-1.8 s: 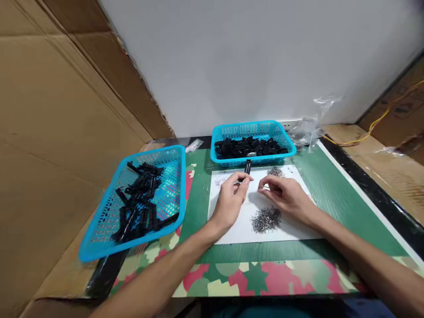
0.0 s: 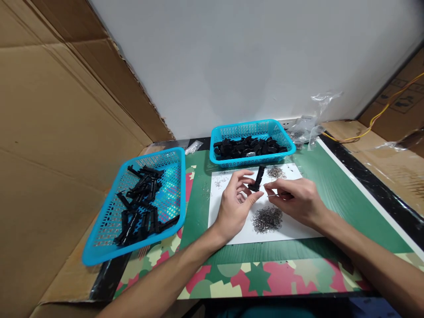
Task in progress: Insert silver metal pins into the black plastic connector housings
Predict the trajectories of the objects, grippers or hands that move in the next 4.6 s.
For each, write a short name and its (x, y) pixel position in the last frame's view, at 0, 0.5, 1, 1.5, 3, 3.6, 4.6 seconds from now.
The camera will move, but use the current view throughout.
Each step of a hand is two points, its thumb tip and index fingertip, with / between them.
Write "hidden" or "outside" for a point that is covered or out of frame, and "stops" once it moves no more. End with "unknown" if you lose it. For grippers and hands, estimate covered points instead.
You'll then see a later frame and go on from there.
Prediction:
black plastic connector housing: (258, 179) (258, 182) (259, 185) (256, 181) (268, 182) (264, 189) (261, 194)
left hand: (264, 192)/(252, 176) (269, 195)/(254, 186) (270, 195)/(258, 187) (268, 194)/(260, 186) (266, 190)/(271, 197) (260, 195)/(261, 189) (263, 199)/(262, 197)
right hand: (273, 190)/(268, 194) (272, 193)/(268, 200) (271, 193)/(267, 200) (272, 192)/(265, 194) (272, 187)/(267, 194) (266, 190)/(263, 191) (261, 184)/(265, 190)

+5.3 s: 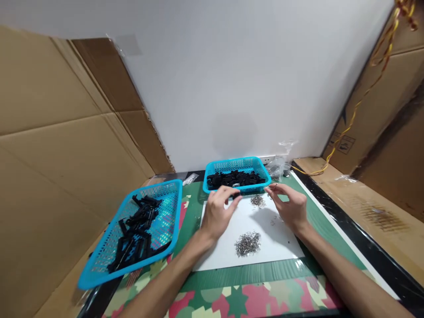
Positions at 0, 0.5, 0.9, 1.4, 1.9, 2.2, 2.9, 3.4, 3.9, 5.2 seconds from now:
black plastic connector housing: hidden hidden hidden hidden hidden (151, 209) (240, 212) (237, 215) (237, 220) (243, 223)
thin metal rod tool: hidden hidden hidden hidden hidden hidden (269, 199) (262, 207) hidden hidden
left hand: (241, 198)/(241, 194) (252, 169)/(251, 169) (240, 170)/(241, 169) (157, 199)/(150, 202) (161, 216)/(154, 217) (159, 210)/(151, 213) (250, 205)/(248, 202) (249, 213)/(247, 218) (248, 216)/(249, 222) (250, 222)/(250, 229)
right hand: (269, 190)/(269, 189) (275, 188)/(268, 190) (274, 222)/(274, 221) (271, 214)/(278, 217) (271, 205)/(275, 209) (266, 200)/(267, 202) (259, 200)/(260, 202) (247, 213)/(249, 215) (250, 214)/(250, 215) (254, 221)/(255, 226)

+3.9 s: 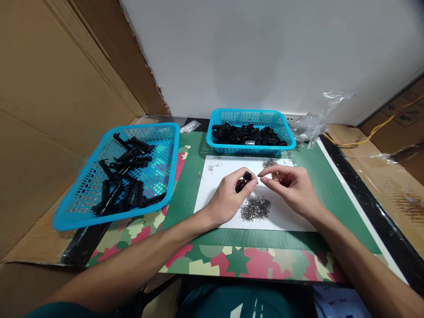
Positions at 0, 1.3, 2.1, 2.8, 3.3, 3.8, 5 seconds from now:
black plastic connector housing: (243, 182) (248, 186) (253, 181) (256, 185) stops
left hand: (259, 180)/(257, 186) (258, 187)/(255, 194) (253, 186)/(259, 179) (256, 192)/(257, 191) (252, 194)/(254, 196) stops
right hand: (262, 178)/(260, 179) (263, 186)/(262, 191) (270, 180)/(271, 182) (264, 186)/(266, 189) (265, 188)/(267, 193) stops

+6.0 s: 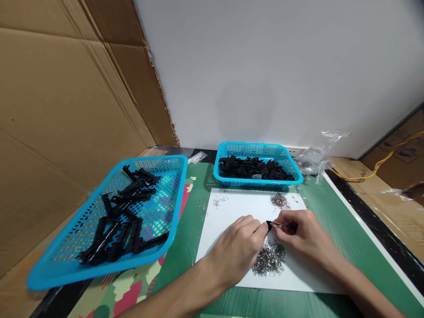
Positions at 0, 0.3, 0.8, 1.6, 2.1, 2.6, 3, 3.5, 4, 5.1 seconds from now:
black plastic connector housing: (268, 226) (267, 226) (267, 226) (266, 225) (267, 225) (257, 217) (258, 209) (260, 207) (266, 214) (264, 225)
thin metal rod tool: (277, 224) (276, 225) (278, 222) (282, 206) (282, 208) (277, 222) (272, 234) (268, 233) hidden hidden
left hand: (262, 239)/(267, 238) (262, 238)/(267, 234) (259, 238)/(266, 239) (259, 237)/(267, 235) (257, 235)/(267, 236) (260, 219)/(267, 216) (263, 210)/(262, 203) (264, 211)/(264, 207) (274, 223)/(275, 220) (279, 229)/(281, 234)
right hand: (279, 228)/(280, 236) (279, 229)/(276, 234) (274, 224)/(272, 231) (271, 210)/(273, 221) (270, 211)/(273, 224) (291, 195)/(282, 199) (276, 235)/(274, 240) (278, 230)/(280, 239) (283, 220)/(286, 227) (279, 224)/(281, 228)

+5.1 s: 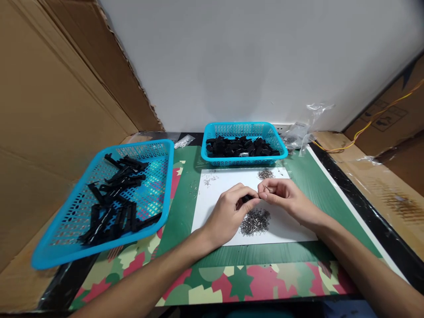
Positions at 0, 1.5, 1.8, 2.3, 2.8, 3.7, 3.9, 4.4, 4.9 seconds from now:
black plastic connector housing: (248, 198) (258, 184) stops
left hand: (260, 200)/(262, 203) (261, 196)/(255, 184) (262, 199)/(252, 176) (261, 199)/(258, 175) (260, 199)/(262, 178) (262, 199)/(259, 179) (264, 202)/(260, 183) (267, 201)/(260, 183) (268, 201)/(257, 185)
right hand: (259, 195)/(262, 198) (268, 191)/(267, 192) (266, 195)/(261, 200) (270, 196)/(266, 204) (268, 197)/(263, 201) (267, 196)/(262, 198) (271, 195)/(263, 200) stops

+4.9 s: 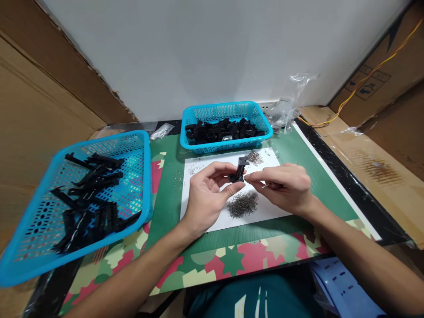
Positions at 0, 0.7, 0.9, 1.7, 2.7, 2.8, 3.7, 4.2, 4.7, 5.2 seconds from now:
black plastic connector housing: (239, 170) (241, 171) (245, 172) (243, 166) (241, 180) (241, 180) (244, 170) (247, 170) (246, 168) (242, 178)
left hand: (249, 186)/(238, 171) (250, 187)/(240, 172) (250, 189)/(242, 173) (244, 179)/(241, 170) (236, 171)/(251, 181) (237, 172)/(252, 182) (249, 184)/(245, 170) (250, 187)/(248, 171) (248, 183)/(247, 170) (247, 184)/(242, 167)
right hand: (253, 180)/(248, 185) (253, 181)/(247, 186) (252, 183)/(248, 188) (248, 180)/(246, 183) (251, 179)/(243, 183) (251, 179)/(243, 183) (250, 183)/(247, 186) (249, 191)/(249, 192) (251, 183)/(245, 185) (253, 179)/(250, 182)

